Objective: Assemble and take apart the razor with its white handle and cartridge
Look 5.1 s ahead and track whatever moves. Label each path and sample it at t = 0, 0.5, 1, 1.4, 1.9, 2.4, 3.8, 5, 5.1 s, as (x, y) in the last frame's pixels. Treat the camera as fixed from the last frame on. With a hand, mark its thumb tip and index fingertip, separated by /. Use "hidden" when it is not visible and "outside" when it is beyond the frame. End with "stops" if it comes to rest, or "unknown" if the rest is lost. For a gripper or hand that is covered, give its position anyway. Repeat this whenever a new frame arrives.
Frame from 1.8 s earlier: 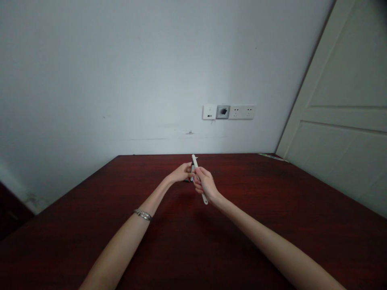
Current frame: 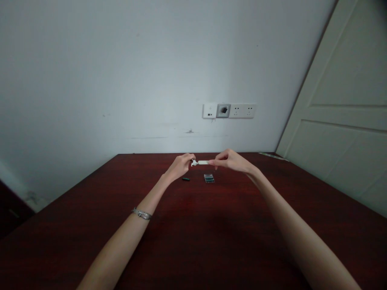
white-handled razor: (193, 164) (192, 159) (198, 167) (194, 164) (185, 158) (184, 159) (186, 160) (190, 165) (190, 166)
white toothbrush: (213, 163) (219, 158) (213, 154) (218, 153) (216, 175) (207, 188) (206, 198) stops
left hand: (190, 163)/(197, 163) (194, 162)/(197, 162) (201, 173)/(199, 169) (199, 171)/(197, 167) (191, 164)/(191, 158) (190, 165)/(190, 159) (191, 166)/(190, 160) (193, 172)/(194, 167) (193, 172)/(194, 168)
right hand: (209, 164)/(216, 172) (217, 158)/(224, 166) (209, 155)/(216, 163) (215, 151)/(218, 160) (208, 172)/(208, 176) (202, 184)/(198, 183) (206, 194)/(200, 188) (209, 177)/(208, 178) (209, 178)/(208, 178)

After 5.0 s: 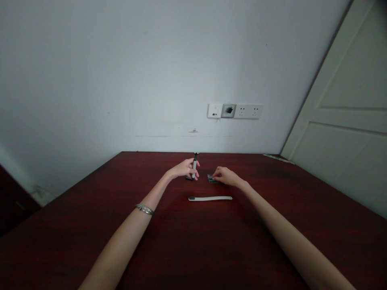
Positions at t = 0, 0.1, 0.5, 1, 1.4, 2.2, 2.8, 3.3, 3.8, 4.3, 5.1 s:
white-handled razor: (195, 165) (195, 166) (195, 166) (196, 166) (195, 165) (197, 162) (197, 164) (197, 164) (195, 162) (195, 161) (204, 167)
dark razor cartridge: hidden hidden (211, 175) (211, 175) (211, 172) (207, 167) (205, 167) (205, 166) (204, 165) (208, 161) (207, 153)
left hand: (198, 172)/(199, 167) (198, 173)/(199, 168) (199, 174)/(199, 168) (200, 173)/(198, 168) (200, 172)/(197, 168) (202, 165)/(200, 165) (203, 167)/(201, 169) (203, 166)/(201, 167) (201, 164)/(199, 165) (200, 164)/(200, 162) (209, 171)/(202, 171)
right hand: (213, 178)/(212, 178) (213, 178)/(212, 179) (213, 177)/(212, 178) (212, 176)/(213, 179) (214, 173)/(214, 176) (210, 166)/(209, 170) (207, 166)/(206, 170) (208, 166)/(204, 166) (209, 165)/(205, 163) (211, 161)/(208, 159) (212, 156)/(210, 154)

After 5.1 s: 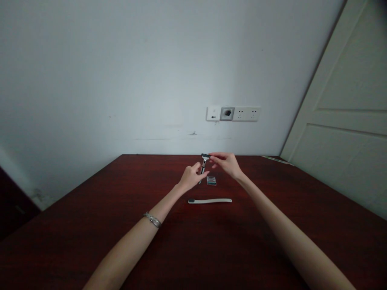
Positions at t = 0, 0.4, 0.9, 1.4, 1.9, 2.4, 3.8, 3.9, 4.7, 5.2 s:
white-handled razor: (203, 169) (203, 169) (203, 170) (203, 170) (203, 170) (203, 170) (197, 162) (197, 163) (199, 180) (198, 182)
dark razor cartridge: (206, 155) (204, 156) (205, 155) (205, 156) (205, 156) (204, 156) (194, 147) (194, 148) (198, 171) (196, 174)
left hand: (208, 173)/(201, 173) (209, 172)/(200, 174) (208, 172)/(200, 175) (208, 172)/(200, 174) (208, 172)/(201, 174) (208, 171)/(200, 175) (201, 158)/(203, 160) (201, 158)/(203, 161) (188, 178)/(188, 176) (185, 182)/(187, 180)
right hand: (210, 157)/(209, 156) (209, 158)/(207, 156) (210, 157)/(207, 155) (209, 158)/(207, 156) (210, 159)/(207, 157) (210, 159)/(206, 159) (201, 168)/(203, 172) (199, 172)/(201, 174) (198, 185)/(202, 188) (197, 188)/(201, 189)

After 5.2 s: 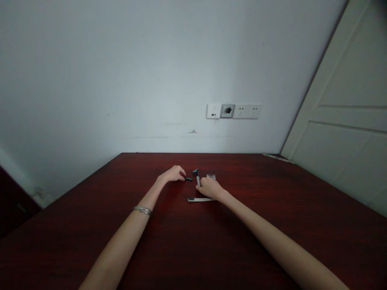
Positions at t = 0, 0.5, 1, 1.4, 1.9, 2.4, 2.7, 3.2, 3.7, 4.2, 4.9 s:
dark razor cartridge: (189, 179) (188, 179) (194, 173) (202, 171) (203, 171) (210, 173) (211, 174) (211, 174) (210, 175) (211, 175) hidden
left hand: (184, 180)/(186, 178) (185, 179)/(187, 178) (190, 175)/(191, 175) (199, 172)/(200, 172) (200, 172)/(200, 172) (199, 172)/(199, 170) (199, 172)/(199, 171) (199, 173)/(199, 172) (199, 173)/(199, 173) (199, 173)/(198, 173) (190, 172)/(189, 174)
right hand: (196, 186)/(201, 187) (198, 177)/(204, 182) (207, 170)/(208, 171) (206, 173)/(205, 172) (207, 172)/(206, 172) (215, 175)/(215, 175) (216, 175)/(215, 175) (216, 175)/(215, 175) (215, 175)/(213, 176) (217, 172)/(216, 173) (216, 196)/(214, 193)

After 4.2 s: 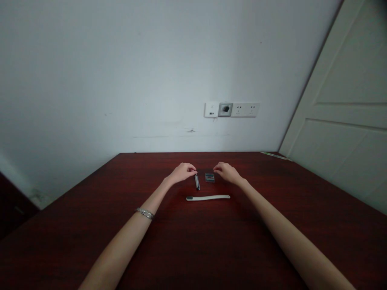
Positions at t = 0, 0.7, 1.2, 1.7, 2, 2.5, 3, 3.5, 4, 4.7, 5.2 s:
white-handled razor: (197, 180) (197, 180) (197, 180) (198, 180) (197, 181) (211, 171) (223, 168) (268, 177) (273, 180) (278, 179) (278, 179)
white toothbrush: (209, 197) (209, 197) (208, 198) (210, 197) (211, 197) (212, 197) (212, 197) (212, 197) (211, 194) (225, 187) (239, 187)
dark razor cartridge: hidden (192, 171) (192, 171) (198, 166) (202, 164) (208, 159) (220, 156) (261, 165) (264, 170) stops
left hand: (197, 172)/(196, 172) (188, 171)/(187, 173) (189, 179)/(187, 182) (198, 178)/(194, 181) (199, 178)/(196, 182) (211, 171)/(207, 174) (224, 169)/(219, 172) (220, 195)/(218, 193) (215, 195)/(214, 197) (229, 190)/(230, 193) (243, 190)/(243, 192)
right hand: (216, 171)/(214, 172) (214, 195)/(212, 191) (215, 197)/(214, 196) (223, 193)/(222, 196) (225, 193)/(224, 195) (212, 183)/(219, 186) (221, 181)/(225, 183) (270, 187)/(276, 192) (275, 188)/(283, 192) (252, 187)/(254, 189) (248, 195)/(246, 196)

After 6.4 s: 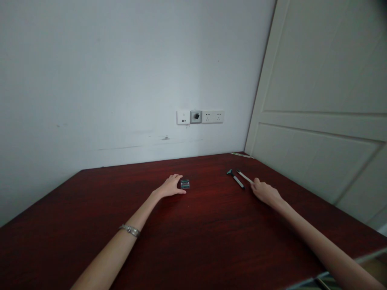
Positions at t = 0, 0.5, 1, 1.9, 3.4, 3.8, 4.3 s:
clear cartridge case: (185, 184) (185, 184) (185, 185) (209, 195) (259, 182) stops
left hand: (186, 193)/(183, 177) (185, 191)/(182, 180) (185, 190)/(182, 181) (208, 205)/(206, 190) (173, 192)/(172, 188) (158, 193)/(156, 185) (157, 192)/(156, 188)
right hand: (251, 183)/(254, 187) (249, 184)/(253, 187) (247, 181)/(250, 185) (212, 205)/(208, 190) (252, 175)/(248, 170) (199, 182)/(199, 178) (182, 190)/(185, 183)

